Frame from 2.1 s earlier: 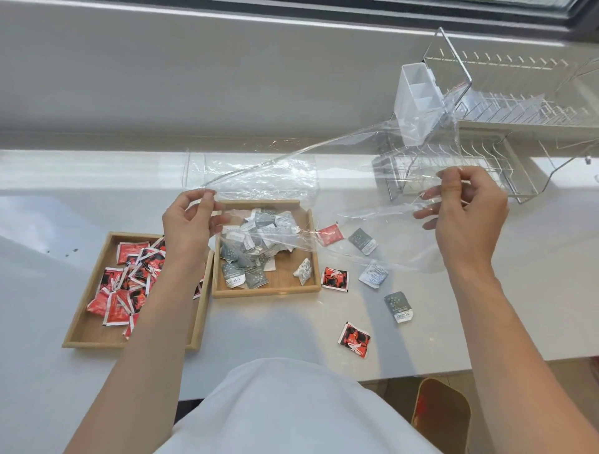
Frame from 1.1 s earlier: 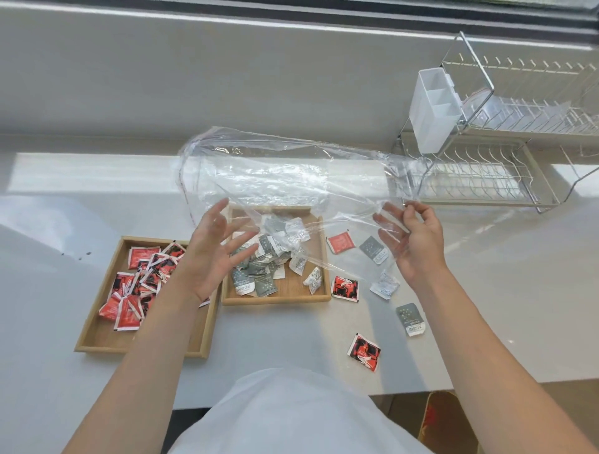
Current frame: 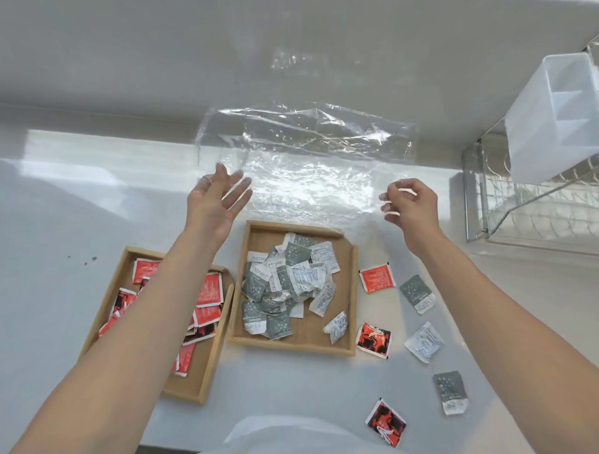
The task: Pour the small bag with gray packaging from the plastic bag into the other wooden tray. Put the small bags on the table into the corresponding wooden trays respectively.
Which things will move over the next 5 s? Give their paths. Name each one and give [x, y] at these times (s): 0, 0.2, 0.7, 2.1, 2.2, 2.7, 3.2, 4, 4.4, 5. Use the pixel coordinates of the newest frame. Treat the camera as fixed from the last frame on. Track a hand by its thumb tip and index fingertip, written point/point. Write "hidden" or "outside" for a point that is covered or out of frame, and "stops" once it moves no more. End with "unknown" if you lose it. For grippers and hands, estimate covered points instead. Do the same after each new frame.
clear plastic bag: [307, 161] [297, 178] [289, 181] stops
red and black sachet: [387, 422] [387, 422] [387, 422] [387, 422] [387, 422] [387, 422] [387, 422] [389, 421] [380, 386] [383, 343]
gray sachet: [451, 393] [451, 393] [451, 393] [451, 393] [451, 393] [451, 393] [451, 393] [446, 399] [439, 387] [433, 353]
left hand: [224, 166]/[228, 176] [222, 177]/[223, 183] [231, 176]/[199, 162] [298, 190]/[293, 170] [305, 208]/[301, 184] [380, 330]/[377, 293] [409, 414]/[406, 380] [396, 431]/[390, 407] [388, 401]/[381, 395] [387, 364]/[388, 337]
right hand: [389, 189]/[394, 189] [377, 186]/[380, 187] [364, 177]/[384, 161] [338, 194]/[346, 167] [347, 209]/[357, 179] [435, 309]/[452, 274] [467, 388]/[477, 353] [442, 400]/[448, 388] [434, 387]/[438, 381] [426, 356]/[435, 341]

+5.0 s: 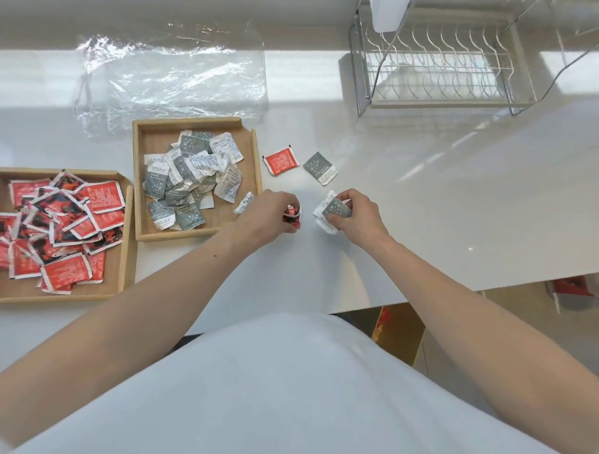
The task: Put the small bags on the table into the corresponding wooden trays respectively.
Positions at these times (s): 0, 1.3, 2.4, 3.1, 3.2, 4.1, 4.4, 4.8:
red and black sachet: [292, 215] [284, 179] [288, 164] [257, 203] [241, 216] [86, 301] [81, 283] [86, 273]
red and black sachet: [292, 218] [283, 182] [287, 166] [256, 200] [240, 213] [92, 292] [87, 276] [92, 267]
red sachet: [280, 161] [280, 161] [290, 159] [262, 195] [245, 208] [76, 298] [72, 281] [82, 269]
gray sachet: [334, 212] [324, 177] [325, 169] [320, 182] [303, 193] [196, 249] [189, 232] [189, 208]
gray sachet with white printed back: [327, 211] [317, 186] [318, 179] [311, 187] [294, 197] [199, 245] [193, 230] [193, 209]
gray sachet: [320, 168] [320, 168] [319, 163] [318, 176] [301, 186] [192, 247] [185, 230] [186, 206]
left hand: [296, 230]/[295, 209] [292, 183]/[280, 176] [296, 170]/[285, 159] [254, 198]/[259, 188] [240, 215]/[245, 199] [74, 304]/[71, 292] [69, 287]/[65, 279] [85, 276]/[61, 272]
right hand: [329, 216]/[335, 203] [320, 183]/[324, 166] [321, 177]/[325, 164] [314, 186]/[315, 178] [302, 196]/[299, 187] [189, 259]/[204, 240] [188, 240]/[195, 227] [189, 213]/[198, 201]

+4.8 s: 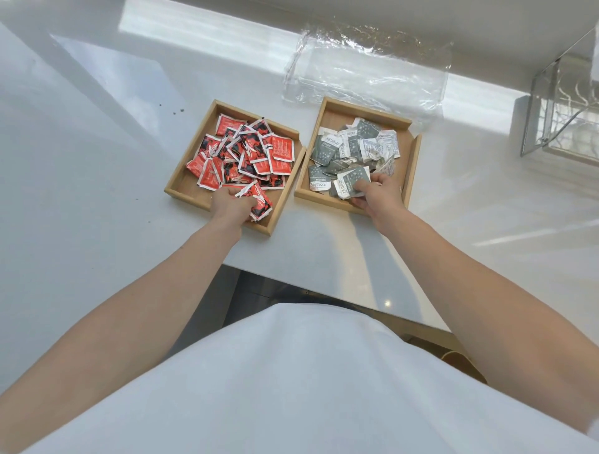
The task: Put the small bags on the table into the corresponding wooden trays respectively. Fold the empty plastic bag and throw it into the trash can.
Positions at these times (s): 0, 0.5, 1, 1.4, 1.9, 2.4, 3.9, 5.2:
clear plastic bag: [369, 73] [369, 73] [369, 73] [369, 73] [369, 73] [357, 84] outside outside
left hand: [258, 204]/[244, 194] [258, 203]/[241, 184] [272, 177]/[262, 162] [333, 120]/[325, 109] [392, 68]/[385, 45] [386, 69]/[391, 36] outside unknown
right hand: [354, 185]/[362, 179] [359, 190]/[365, 180] [369, 178]/[371, 171] [401, 134]/[414, 124] [434, 95]/[459, 87] [428, 95]/[451, 93] outside unknown

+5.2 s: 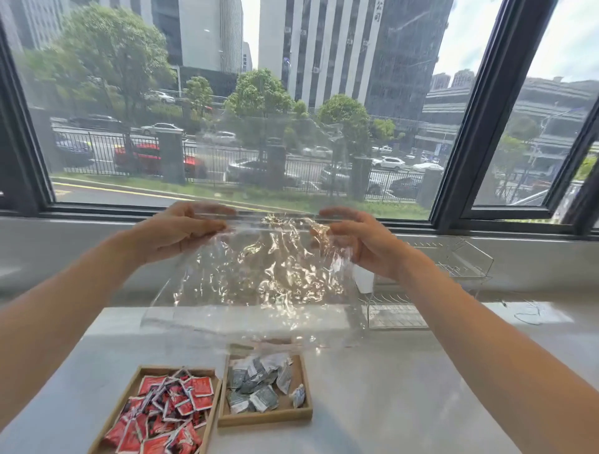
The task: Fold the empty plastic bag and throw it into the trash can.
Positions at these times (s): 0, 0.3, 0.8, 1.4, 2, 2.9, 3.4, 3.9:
clear plastic bag: [267, 276] [283, 261] [306, 246] [302, 243] [306, 181] [309, 198] [317, 193] [338, 258]
clear plastic bag: [267, 281] [283, 266] [306, 250] [302, 246] [304, 185] [309, 200] [317, 195] [338, 259]
left hand: [217, 232]/[234, 214] [234, 215]/[241, 202] [238, 211]/[247, 207] [293, 216]/[294, 208] [284, 157]/[276, 156] [258, 169]/[265, 166] [288, 195]/[289, 167] [310, 264]/[317, 244]
right hand: [327, 232]/[318, 218] [353, 218]/[350, 206] [366, 195]/[365, 197] [338, 174]/[326, 176] [382, 145]/[324, 159] [362, 181]/[356, 177] [372, 185]/[359, 172] [370, 264]/[376, 236]

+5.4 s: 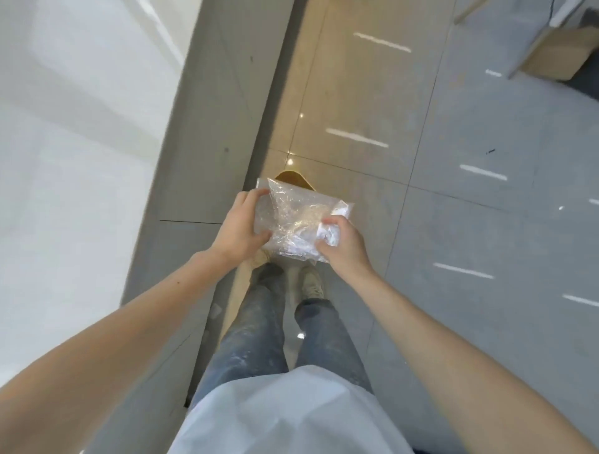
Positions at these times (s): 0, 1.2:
left hand: [269, 233]/[265, 192] [286, 218]/[291, 198]
right hand: [316, 241]/[320, 222] [308, 229]/[314, 217]

